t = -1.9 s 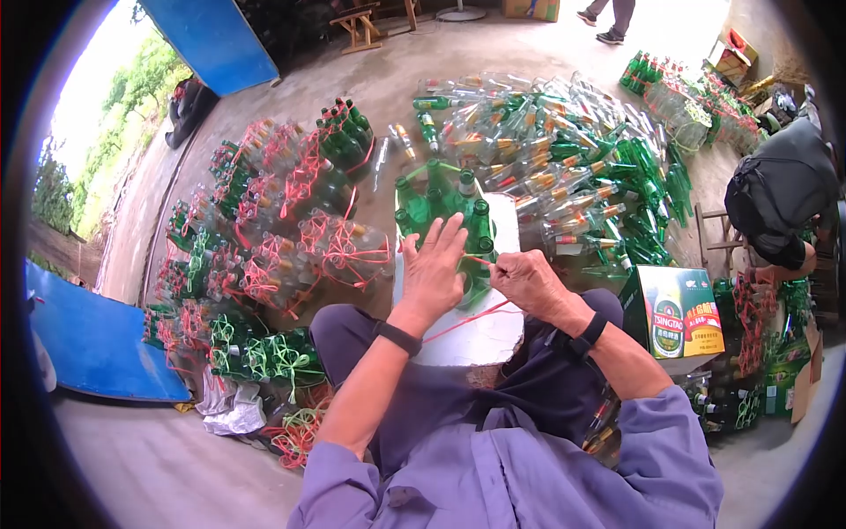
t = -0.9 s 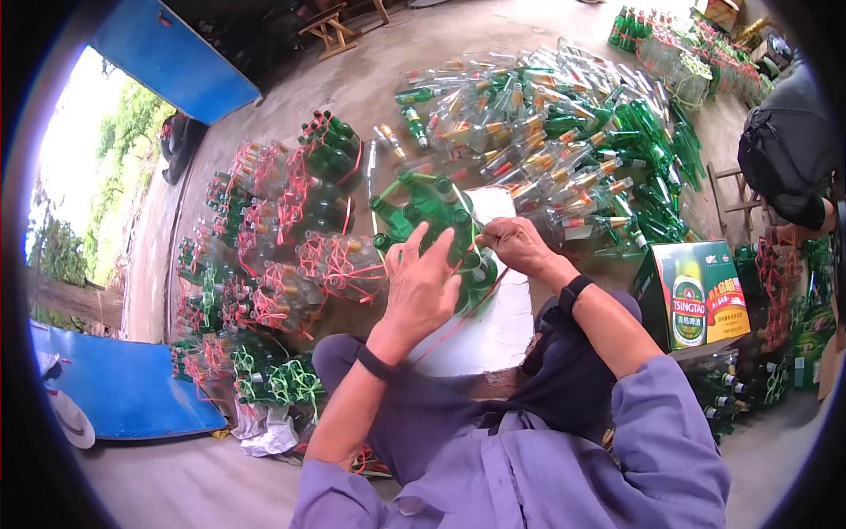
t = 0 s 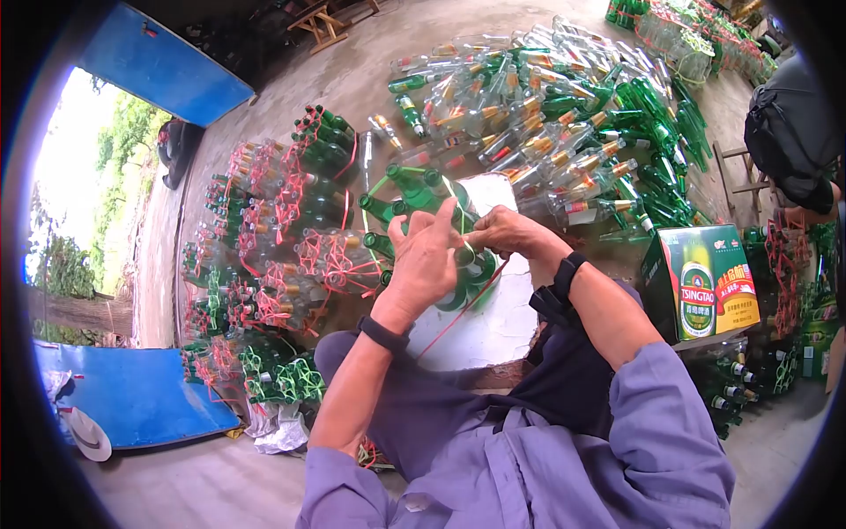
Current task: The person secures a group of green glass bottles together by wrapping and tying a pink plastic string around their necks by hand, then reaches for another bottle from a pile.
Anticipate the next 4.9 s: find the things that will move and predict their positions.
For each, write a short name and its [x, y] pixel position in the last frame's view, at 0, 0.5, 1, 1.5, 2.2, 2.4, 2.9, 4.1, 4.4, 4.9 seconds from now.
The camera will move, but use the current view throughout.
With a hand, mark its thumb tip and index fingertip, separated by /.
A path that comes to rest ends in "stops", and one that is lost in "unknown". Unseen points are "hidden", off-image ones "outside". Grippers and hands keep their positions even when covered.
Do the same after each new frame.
pink plastic string: [484, 264] [473, 241] [471, 243] [466, 241] [446, 253] [445, 254] [439, 248] [483, 253] [483, 242] [481, 240]
left hand: [445, 255]/[454, 199] [445, 254]/[452, 208] [442, 253]/[449, 215] [443, 255]/[444, 221] [427, 269]/[423, 264] [418, 270]/[416, 263] [406, 245]/[405, 240] [472, 259]/[457, 226] [471, 260]/[456, 226] [474, 262]/[455, 233]
right hand: [464, 241]/[480, 252] [472, 234]/[486, 242] [483, 240]/[489, 248] [480, 226]/[493, 235] [468, 243]/[469, 249] [468, 245]/[467, 249] [468, 244]/[466, 251] [484, 239]/[495, 251] [489, 231]/[499, 240] [487, 234]/[501, 241]

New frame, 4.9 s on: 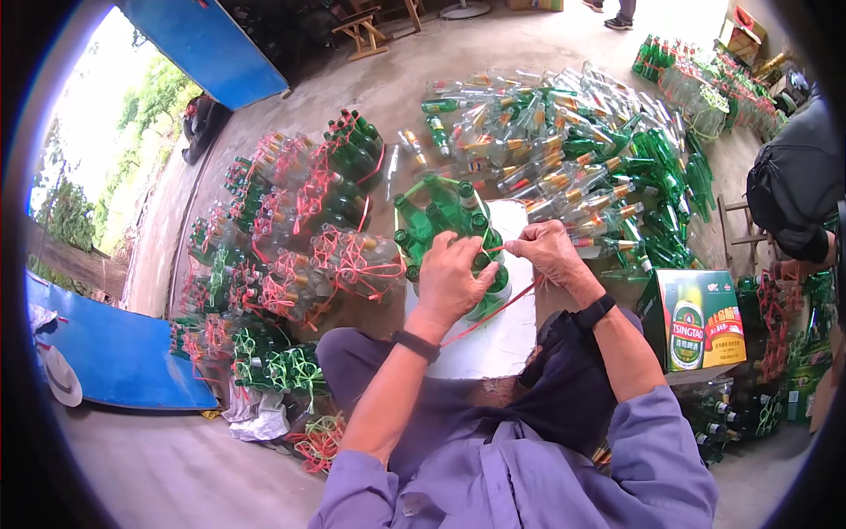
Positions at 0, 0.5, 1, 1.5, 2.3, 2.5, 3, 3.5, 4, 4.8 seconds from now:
pink plastic string: [501, 251] [501, 251] [493, 297] [518, 301] [499, 243] [498, 236] [482, 234] [524, 258] [489, 213] [484, 216]
left hand: [494, 268]/[480, 241] [492, 272]/[478, 244] [440, 361]/[434, 341] [501, 336]/[498, 341] [494, 264]/[483, 221] [494, 268]/[472, 215] [491, 266]/[458, 205] [491, 261]/[463, 207] [490, 259]/[457, 200] [479, 236]/[458, 183]
right hand: [507, 246]/[519, 255] [505, 244]/[523, 248] [507, 242]/[523, 247] [506, 240]/[524, 244] [507, 240]/[525, 240] [504, 233]/[523, 235] [480, 215]/[484, 216] [469, 206]/[484, 202] [477, 205]/[486, 212] [478, 216]/[472, 213]

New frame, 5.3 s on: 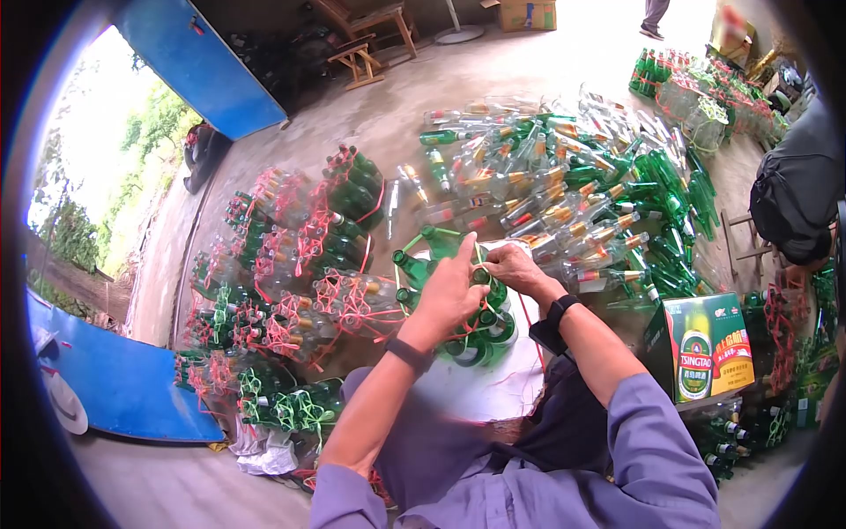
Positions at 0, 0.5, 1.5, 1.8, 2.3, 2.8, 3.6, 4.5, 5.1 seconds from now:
pink plastic string: [481, 270] [485, 281] [514, 307] [530, 339] [524, 379] [528, 325] [537, 278] [549, 271] [568, 289]
left hand: [482, 291]/[469, 234] [465, 280]/[465, 238] [459, 275]/[459, 265] [463, 275]/[462, 269] [458, 273]/[456, 270] [419, 263]/[420, 259] [418, 267]/[430, 259] [423, 279]/[437, 269] [539, 298]/[537, 276]
right hand: [478, 269]/[491, 274] [493, 269]/[508, 284] [528, 331]/[536, 348] [544, 379]/[549, 389] [538, 439]/[548, 447] [553, 376]/[559, 390] [579, 274]/[585, 286] [593, 261]/[601, 272] [599, 279]/[608, 297]

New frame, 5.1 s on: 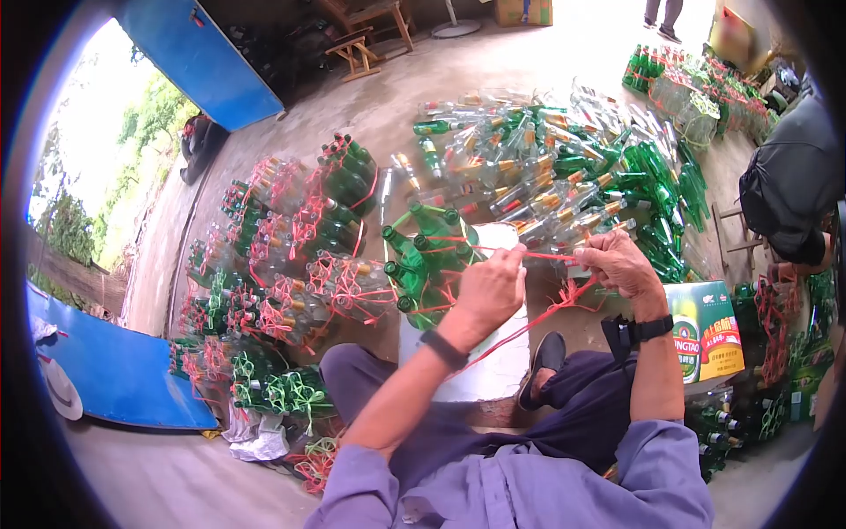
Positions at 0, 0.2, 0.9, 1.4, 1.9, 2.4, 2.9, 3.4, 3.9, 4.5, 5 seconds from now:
pink plastic string: [547, 261] [553, 266] [525, 286] [513, 324] [517, 316] [524, 308] [519, 316] [523, 314] [511, 287] [499, 290] [496, 325]
left hand: [519, 269]/[518, 249] [532, 268]/[527, 269] [517, 299]/[526, 282] [480, 280]/[474, 239] [471, 285]/[464, 243] [477, 285]/[461, 242] [457, 329]/[391, 306] [448, 320]/[382, 303] [433, 315]/[391, 288] [432, 314]/[389, 283] [393, 300]/[376, 268]
right hand: [578, 251]/[588, 269] [575, 250]/[583, 266] [485, 247]/[488, 254] [480, 242]/[493, 251] [490, 234]/[502, 233] [495, 232]/[505, 233] [495, 234]/[510, 236] [498, 239]/[509, 240] [471, 215]/[477, 214] [458, 215]/[464, 222] [481, 264]/[492, 273]

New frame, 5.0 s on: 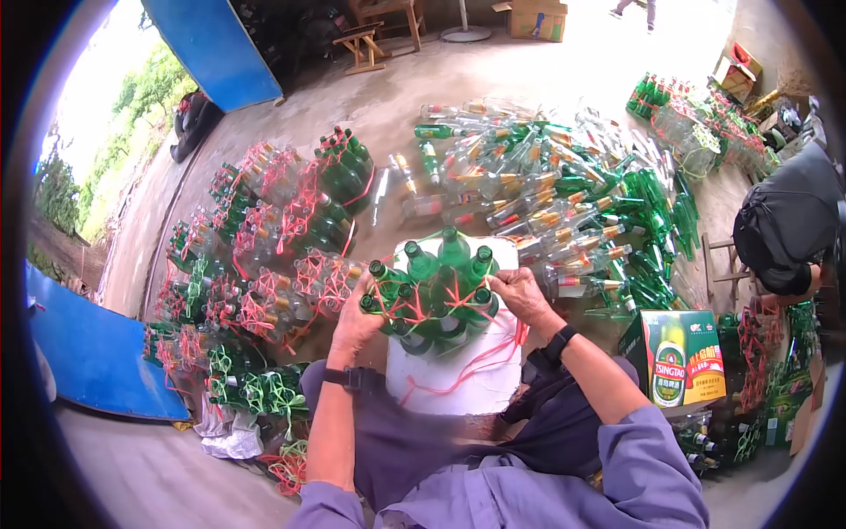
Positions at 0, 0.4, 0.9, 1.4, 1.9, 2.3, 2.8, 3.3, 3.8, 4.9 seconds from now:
bundle of green glass bottles: [431, 291] [448, 295] [444, 284] [451, 289] [447, 293] [441, 292] [444, 289] [442, 288] [440, 290] [426, 285]
pink plastic string: [497, 344] [503, 344] [503, 343] [509, 339] [468, 283] [465, 280] [507, 344] [510, 343] [513, 340] [502, 277]
left hand: [393, 311]/[376, 275] [423, 308]/[435, 278] [464, 289]/[484, 251] [470, 290]/[487, 256] [440, 275]/[440, 269] [431, 265]/[439, 262] [475, 299]/[466, 259] [491, 301]/[482, 271] [493, 299]/[482, 274] [491, 293]/[474, 274]
right hand: [487, 280]/[497, 291] [486, 280]/[489, 287] [481, 272]/[494, 285] [487, 277]/[498, 287] [487, 277]/[499, 290] [490, 277]/[501, 291] [500, 285]/[520, 299] [504, 281]/[517, 288] [504, 277]/[519, 283] [480, 238]/[482, 236]

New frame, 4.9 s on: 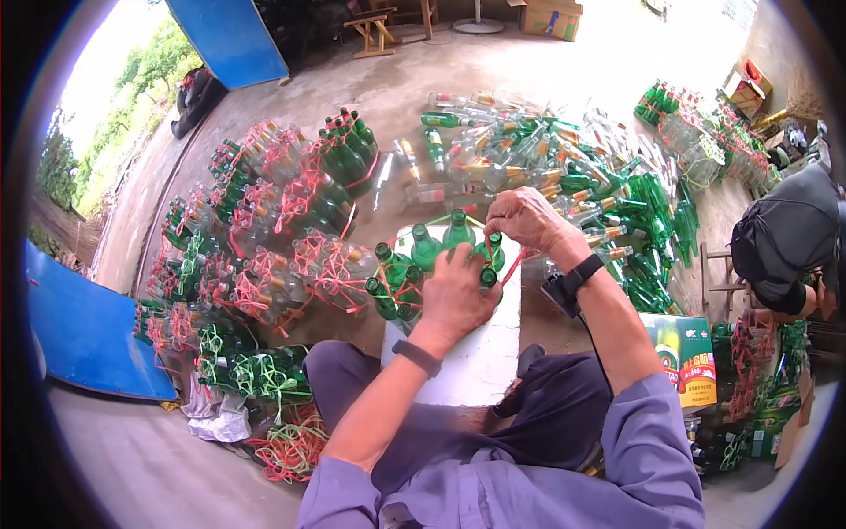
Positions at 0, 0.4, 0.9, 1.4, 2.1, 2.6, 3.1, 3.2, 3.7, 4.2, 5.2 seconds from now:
bundle of green glass bottles: [432, 271] [432, 268] [436, 271] [437, 286] [458, 285] [462, 273] stops
pink plastic string: [510, 267] [514, 260] [511, 279] [498, 308] [502, 335] [537, 323] [533, 315] [533, 314] [534, 313] [540, 316] [517, 320]
left hand: [498, 283]/[482, 263] [496, 290]/[481, 264] [480, 321]/[473, 276] [421, 320]/[369, 290] [439, 303]/[442, 271] [489, 308]/[501, 261] [489, 305]/[509, 277] [490, 304]/[512, 275] [491, 305]/[512, 279] [490, 304]/[507, 281] [487, 286]/[507, 266]
right hand: [491, 226]/[492, 224] [485, 228]/[487, 223] [487, 227]/[488, 236] [495, 242]/[488, 238] [507, 283]/[503, 287] [531, 284]/[525, 286] [516, 272]/[518, 274] [516, 271]/[518, 273] [518, 267]/[518, 273] [526, 284]/[524, 280] [493, 276]/[495, 281]

